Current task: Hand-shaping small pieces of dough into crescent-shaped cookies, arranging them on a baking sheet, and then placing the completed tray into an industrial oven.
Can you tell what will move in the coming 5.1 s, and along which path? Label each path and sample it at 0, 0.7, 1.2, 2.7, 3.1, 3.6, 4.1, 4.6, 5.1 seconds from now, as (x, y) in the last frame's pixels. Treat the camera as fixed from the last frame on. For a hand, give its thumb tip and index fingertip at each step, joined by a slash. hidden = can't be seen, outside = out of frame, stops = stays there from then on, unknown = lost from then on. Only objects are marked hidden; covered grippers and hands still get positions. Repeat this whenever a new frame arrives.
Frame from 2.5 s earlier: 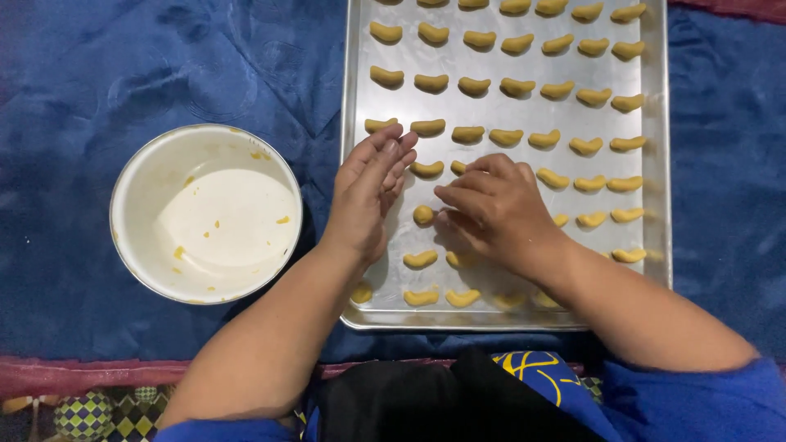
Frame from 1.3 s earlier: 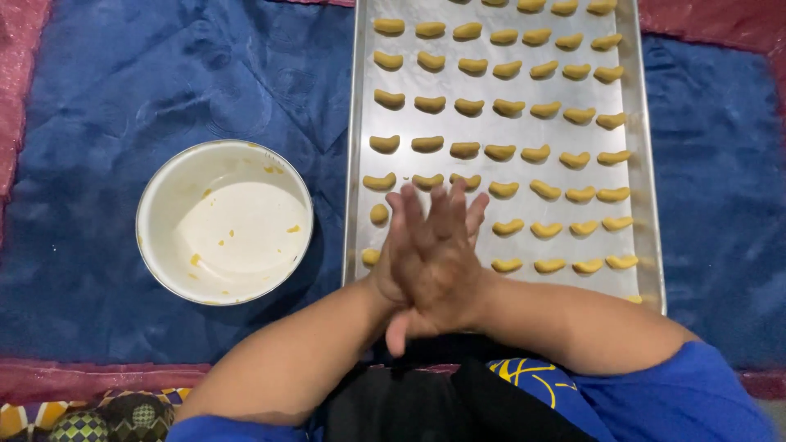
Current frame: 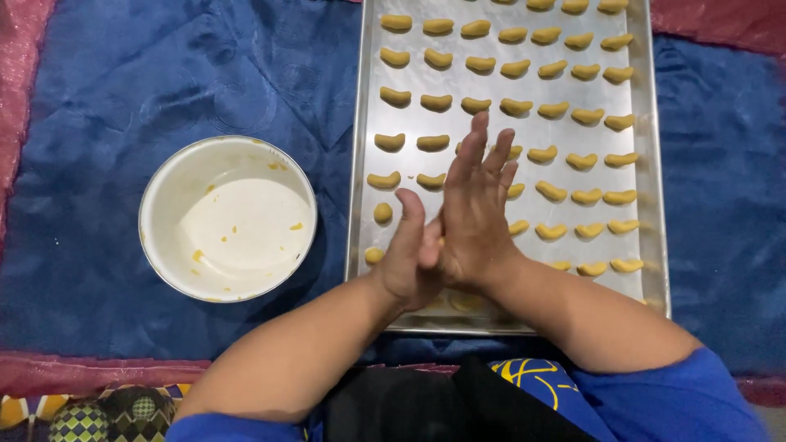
small yellow dough piece: hidden hidden hidden hidden hidden (433, 258) (435, 250) (436, 243) (428, 236)
left hand: (395, 198)/(475, 187) (386, 192)/(476, 176) (383, 185)/(460, 175) (391, 189)/(472, 170) (380, 202)/(445, 161) (387, 196)/(444, 153) (389, 199)/(442, 157) (356, 185)/(435, 161) (418, 191)/(393, 147)
right hand: (414, 262)/(470, 135) (431, 260)/(476, 128) (402, 337)/(421, 204) (421, 307)/(452, 162) (413, 352)/(432, 197) (425, 312)/(440, 176) (443, 247)/(480, 127) (448, 243)/(457, 163) (440, 236)/(431, 222)

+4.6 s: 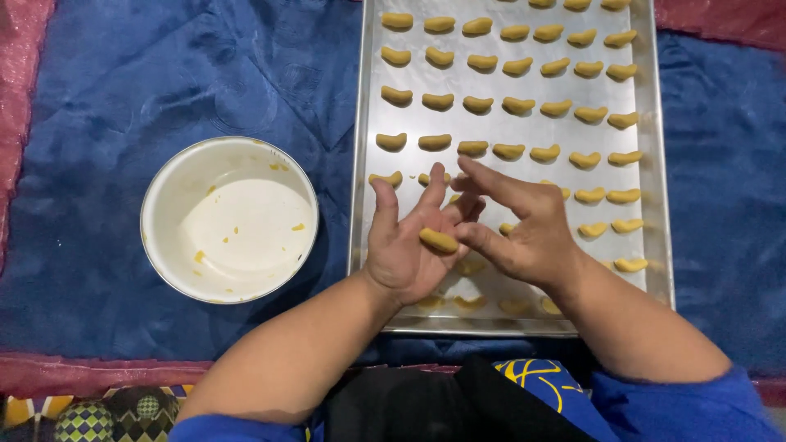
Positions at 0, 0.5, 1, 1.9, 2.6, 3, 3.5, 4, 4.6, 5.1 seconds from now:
small yellow dough piece: (438, 241) (431, 234) (439, 204) (422, 214) stops
left hand: (358, 182)/(438, 158) (420, 188)/(396, 144) (392, 164)/(356, 124) (363, 146)/(368, 126) (403, 167)/(422, 162) (369, 173)/(439, 174) (343, 182)/(447, 145) (400, 189)/(463, 162) (380, 192)/(459, 164) (379, 192)/(449, 163)
right hand: (450, 241)/(461, 160) (443, 234)/(433, 220) (449, 210)/(443, 197) (470, 184)/(459, 163) (448, 209)/(441, 190) (403, 327)/(376, 189) (413, 288)/(435, 160) (396, 336)/(425, 193) (430, 256)/(468, 127) (407, 351)/(418, 209)

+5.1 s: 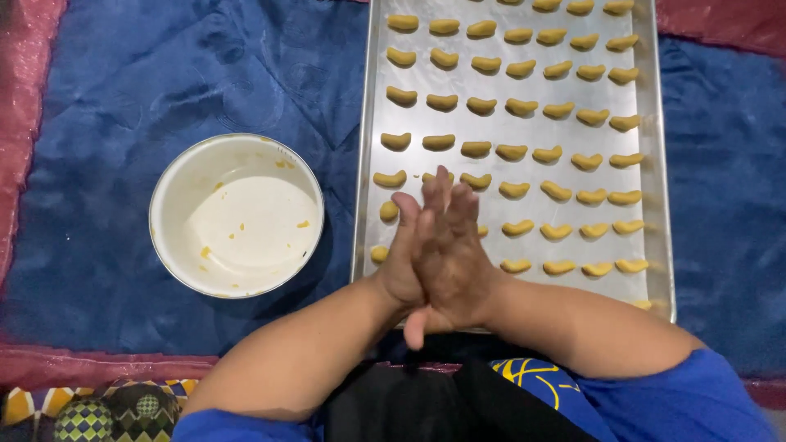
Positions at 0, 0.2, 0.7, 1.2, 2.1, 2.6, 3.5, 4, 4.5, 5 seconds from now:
small yellow dough piece: hidden hidden hidden hidden (442, 246) (450, 240) (517, 199) (493, 217) (492, 218) hidden
left hand: (383, 195)/(453, 167) (372, 198)/(451, 154) (381, 209)/(443, 165) (376, 201)/(448, 162) (363, 188)/(464, 163) (400, 184)/(444, 173) (423, 189)/(425, 160) (440, 250)/(432, 222) (423, 236)/(420, 226) (424, 243)/(421, 234)
right hand: (408, 354)/(422, 213) (443, 254)/(478, 125) (412, 348)/(428, 212) (442, 264)/(474, 137) (499, 246)/(460, 130) (443, 253)/(442, 238) (514, 207)/(509, 197) (492, 226)/(489, 219) (488, 231)/(486, 214) (466, 256)/(464, 232)

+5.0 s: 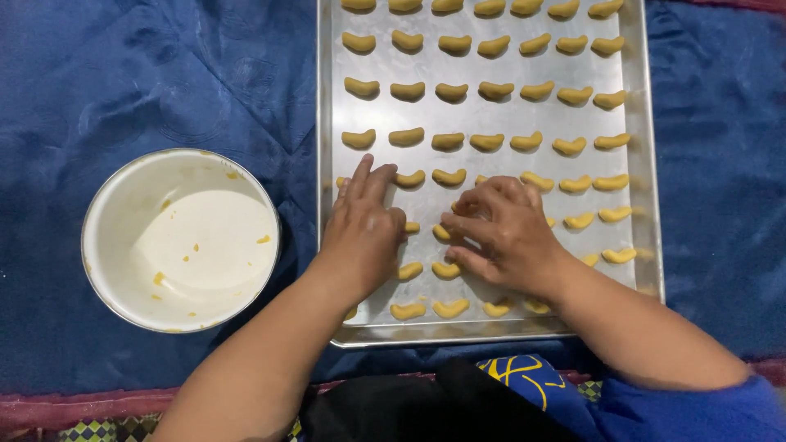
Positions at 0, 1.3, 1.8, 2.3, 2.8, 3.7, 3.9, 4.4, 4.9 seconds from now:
left hand: (400, 236)/(398, 227) (341, 183)/(334, 155) (327, 197)/(414, 197) (283, 212)/(404, 164) (343, 237)/(388, 205) (310, 213)/(409, 170) (324, 203)/(411, 179) (307, 208)/(414, 168) (326, 208)/(413, 156)
right hand: (445, 246)/(442, 221) (353, 247)/(353, 238) (367, 309)/(338, 165) (353, 290)/(378, 182) (369, 314)/(393, 179) (379, 270)/(408, 146) (359, 381)/(353, 241) (381, 278)/(403, 154) (368, 319)/(393, 170)

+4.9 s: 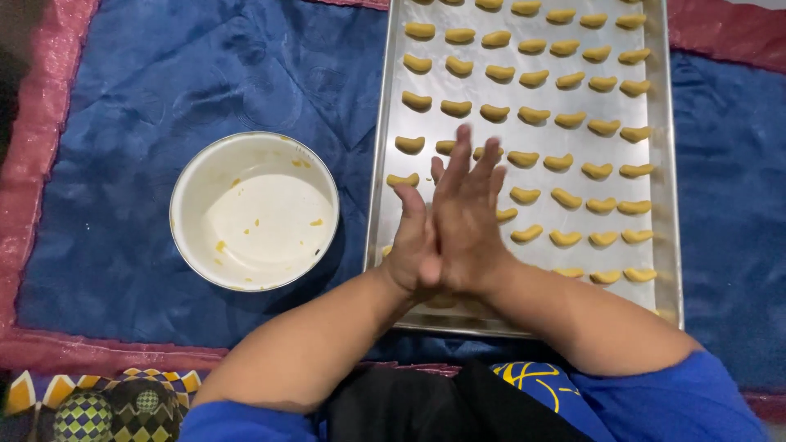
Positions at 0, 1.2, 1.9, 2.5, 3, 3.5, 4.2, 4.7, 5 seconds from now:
small yellow dough piece: hidden (441, 238) (432, 226) (432, 221) (432, 216) (404, 221) stops
small yellow dough piece: (387, 250) (387, 250) (387, 250) (387, 250) (387, 250) (387, 250) (414, 243) (434, 238) hidden
left hand: (392, 175)/(468, 144) (375, 189)/(428, 146) (343, 169)/(439, 142) (443, 180)/(408, 126) (438, 151)/(415, 131) (375, 129)/(349, 113) (398, 138)/(386, 118) (405, 161)/(468, 173) (355, 165)/(448, 155)
right hand: (417, 283)/(457, 147) (427, 277)/(459, 150) (445, 248)/(458, 182) (431, 228)/(426, 219) (430, 216)/(433, 212) (415, 220)/(414, 211) (401, 270)/(396, 253) (429, 245)/(445, 151) (423, 316)/(413, 201)

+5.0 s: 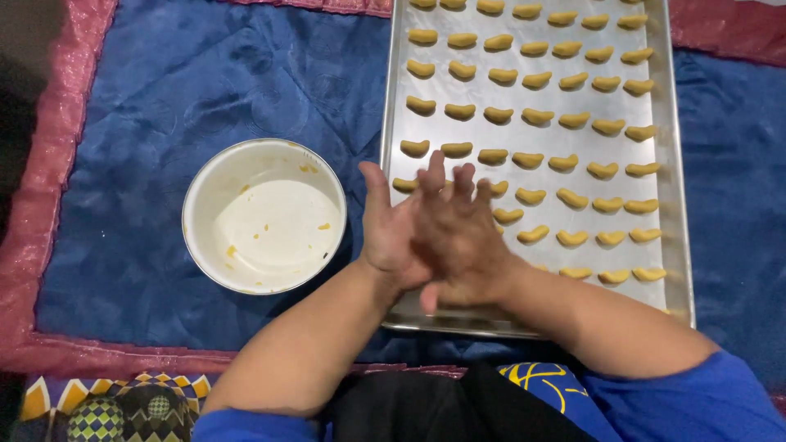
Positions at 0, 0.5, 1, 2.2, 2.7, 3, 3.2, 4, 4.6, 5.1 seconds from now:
small yellow dough piece: hidden hidden hidden hidden hidden hidden (441, 247) (450, 235) stops
left hand: (351, 168)/(442, 156) (396, 222)/(470, 164) (364, 183)/(456, 160) (397, 185)/(461, 167) (399, 177)/(469, 165) (399, 183)/(472, 174) (365, 179)/(445, 155) (386, 190)/(445, 152) (387, 198)/(437, 156) (392, 196)/(448, 152)
right hand: (420, 314)/(408, 201) (420, 295)/(442, 171) (414, 314)/(444, 188) (447, 231)/(491, 119) (407, 327)/(440, 186) (416, 298)/(454, 160) (413, 285)/(455, 164) (437, 269)/(464, 143) (424, 327)/(447, 187) (453, 255)/(482, 131)

